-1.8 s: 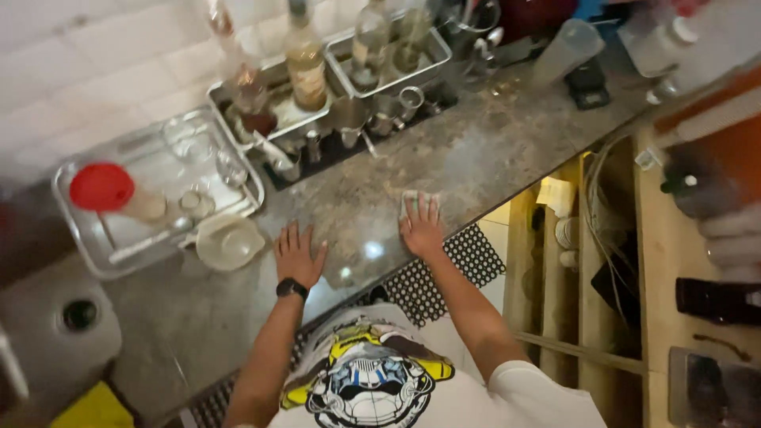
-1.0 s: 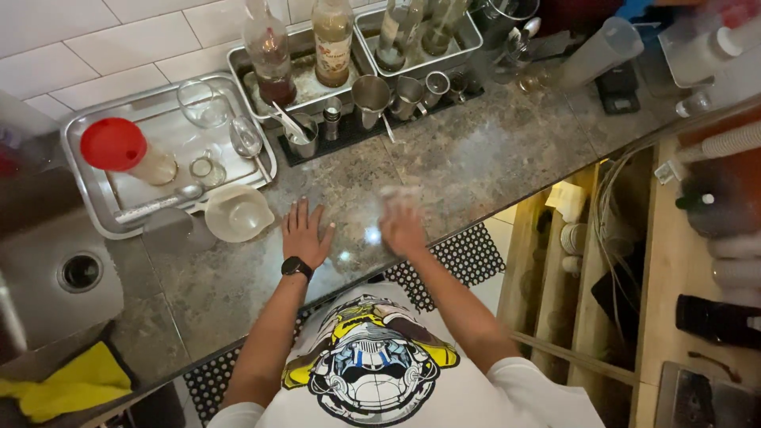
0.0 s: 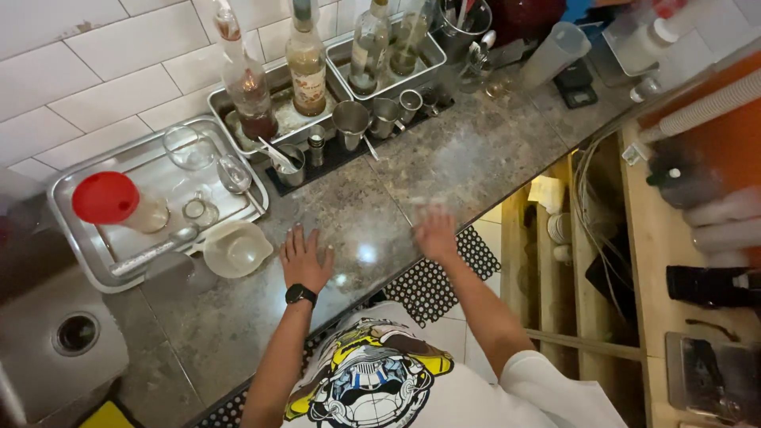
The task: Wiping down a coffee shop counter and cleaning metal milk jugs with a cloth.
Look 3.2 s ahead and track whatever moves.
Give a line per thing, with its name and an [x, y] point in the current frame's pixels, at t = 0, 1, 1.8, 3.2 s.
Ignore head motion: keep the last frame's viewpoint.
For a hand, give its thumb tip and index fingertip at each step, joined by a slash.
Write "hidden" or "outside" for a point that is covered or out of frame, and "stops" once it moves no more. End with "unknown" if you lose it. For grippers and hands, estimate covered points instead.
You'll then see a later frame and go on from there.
green checked cloth: [430, 212] [437, 201] [488, 154] [484, 150]
left hand: [330, 249]/[315, 230] [333, 245]/[319, 227] [346, 231]/[327, 222] [361, 220]/[343, 204]
right hand: [416, 225]/[414, 206] [415, 212]/[418, 196] [470, 161]/[478, 154] [464, 163]/[470, 146]

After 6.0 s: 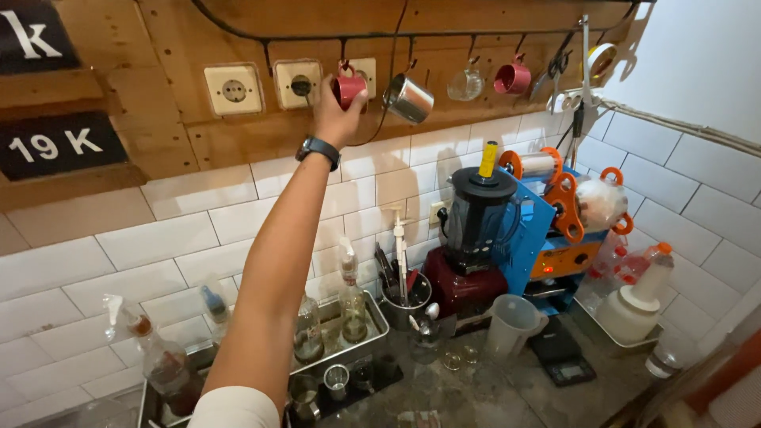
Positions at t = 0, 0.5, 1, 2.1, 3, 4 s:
small red cup: [348, 90] [344, 108] outside outside outside outside
left hand: [366, 94]/[335, 76] [362, 110]/[333, 96] outside/[335, 427] outside outside/[336, 427] outside

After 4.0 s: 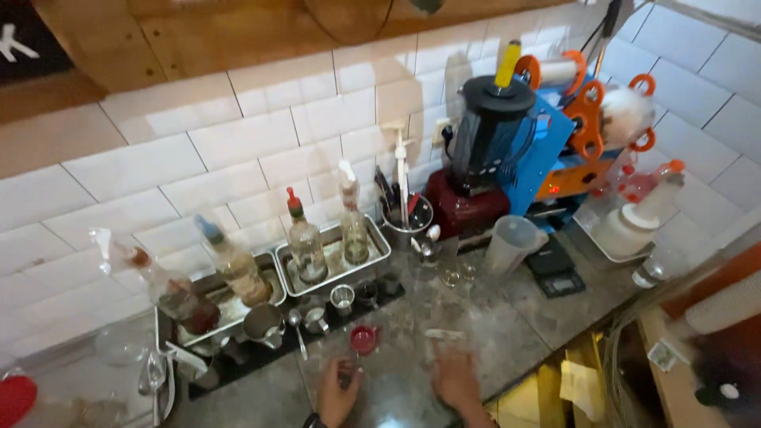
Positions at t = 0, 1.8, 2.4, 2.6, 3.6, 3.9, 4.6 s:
green checked cloth: [447, 345] [458, 348] [444, 354] [434, 366] [418, 372] [422, 374] [451, 354]
steel milk jug: hidden [430, 225] [316, 388] [318, 379] [314, 370] [321, 373] [321, 373]
left hand: [360, 372]/[350, 361] [455, 249]/[406, 194] [337, 403]/[306, 383] [335, 394]/[308, 372] [335, 386]/[304, 363] [334, 396]/[299, 371] outside/[322, 425]
right hand: [429, 367]/[433, 340] [446, 361]/[452, 334] [431, 371]/[436, 345] [416, 387]/[420, 360] [401, 393]/[402, 365] [405, 394]/[407, 365] [426, 365]/[441, 341]

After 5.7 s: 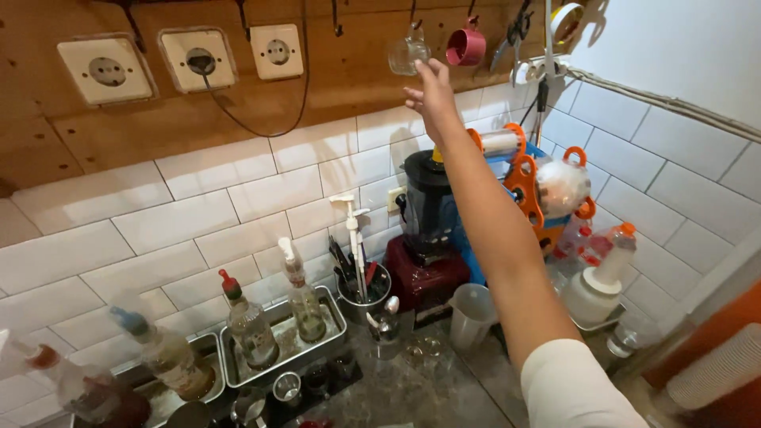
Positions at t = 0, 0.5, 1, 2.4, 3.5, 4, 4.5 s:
small clear glass cup: [408, 55] [415, 51] hidden [342, 400] hidden hidden [346, 398]
small red cup: [465, 46] [465, 46] hidden hidden [469, 53] [477, 39] [436, 176]
right hand: [423, 63]/[425, 59] [431, 39]/[418, 42] unknown

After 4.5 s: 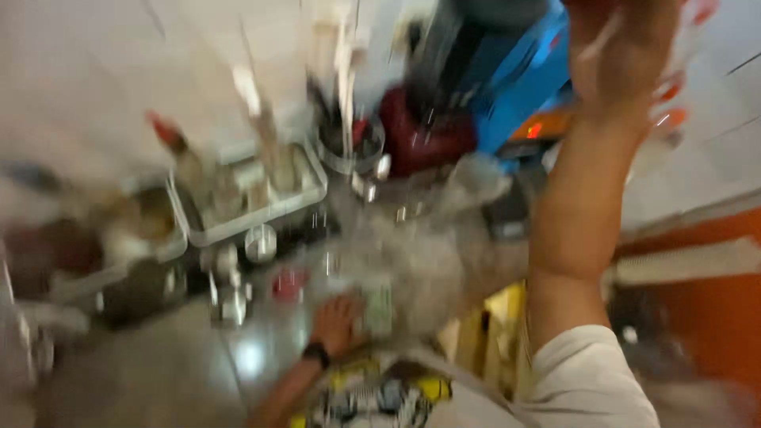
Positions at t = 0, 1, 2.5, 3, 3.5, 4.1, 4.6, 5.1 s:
green checked cloth: [375, 311] [371, 309] [413, 299] [379, 309] [361, 322] [381, 310] [393, 319] [365, 336]
small red cup: [505, 13] [357, 246] stops
left hand: [367, 330]/[364, 298] [367, 324]/[368, 295] [257, 388]/[235, 354] [253, 389]/[232, 359] [251, 392]/[231, 359] [256, 397]/[234, 361] [254, 395]/[233, 360] [255, 386]/[234, 354]

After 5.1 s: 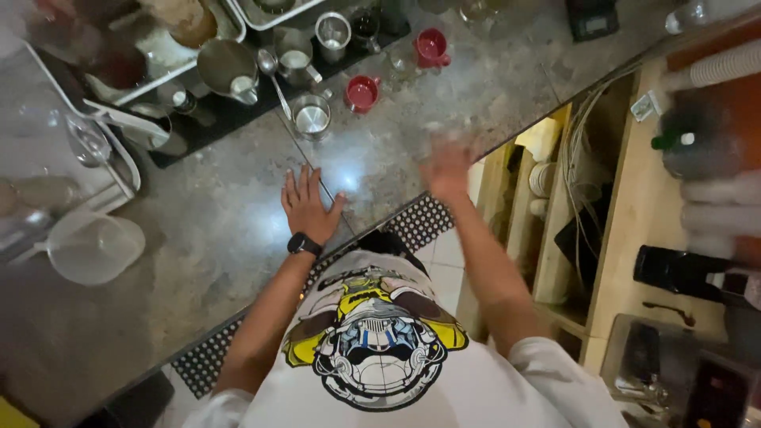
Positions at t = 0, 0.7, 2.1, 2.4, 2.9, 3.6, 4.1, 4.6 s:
green checked cloth: [447, 143] [475, 130] [498, 113] [498, 113] [498, 113] [498, 113] [498, 113] [476, 116]
small red cup: [361, 93] [361, 93] [375, 85] [374, 82] [371, 80] [371, 75] [371, 77] [361, 66]
small clear glass cup: [398, 65] [398, 65] [398, 65] [398, 65] [398, 65] [408, 51] [417, 37] [417, 37]
small red cup: [430, 46] [430, 46] [430, 46] [428, 44] [443, 18] stops
left hand: [345, 196]/[318, 170] [342, 195]/[318, 169] [378, 104]/[376, 66] [383, 104]/[374, 62] [378, 102]/[373, 66] [375, 100]/[371, 67] [375, 99]/[372, 68] [395, 155]/[380, 126]
right hand: [420, 163]/[420, 136] [445, 137]/[464, 109] [454, 96]/[478, 55] [430, 72]/[447, 25] [426, 69]/[444, 26] [400, 78]/[419, 40] [432, 97]/[452, 67] [461, 125]/[469, 89]

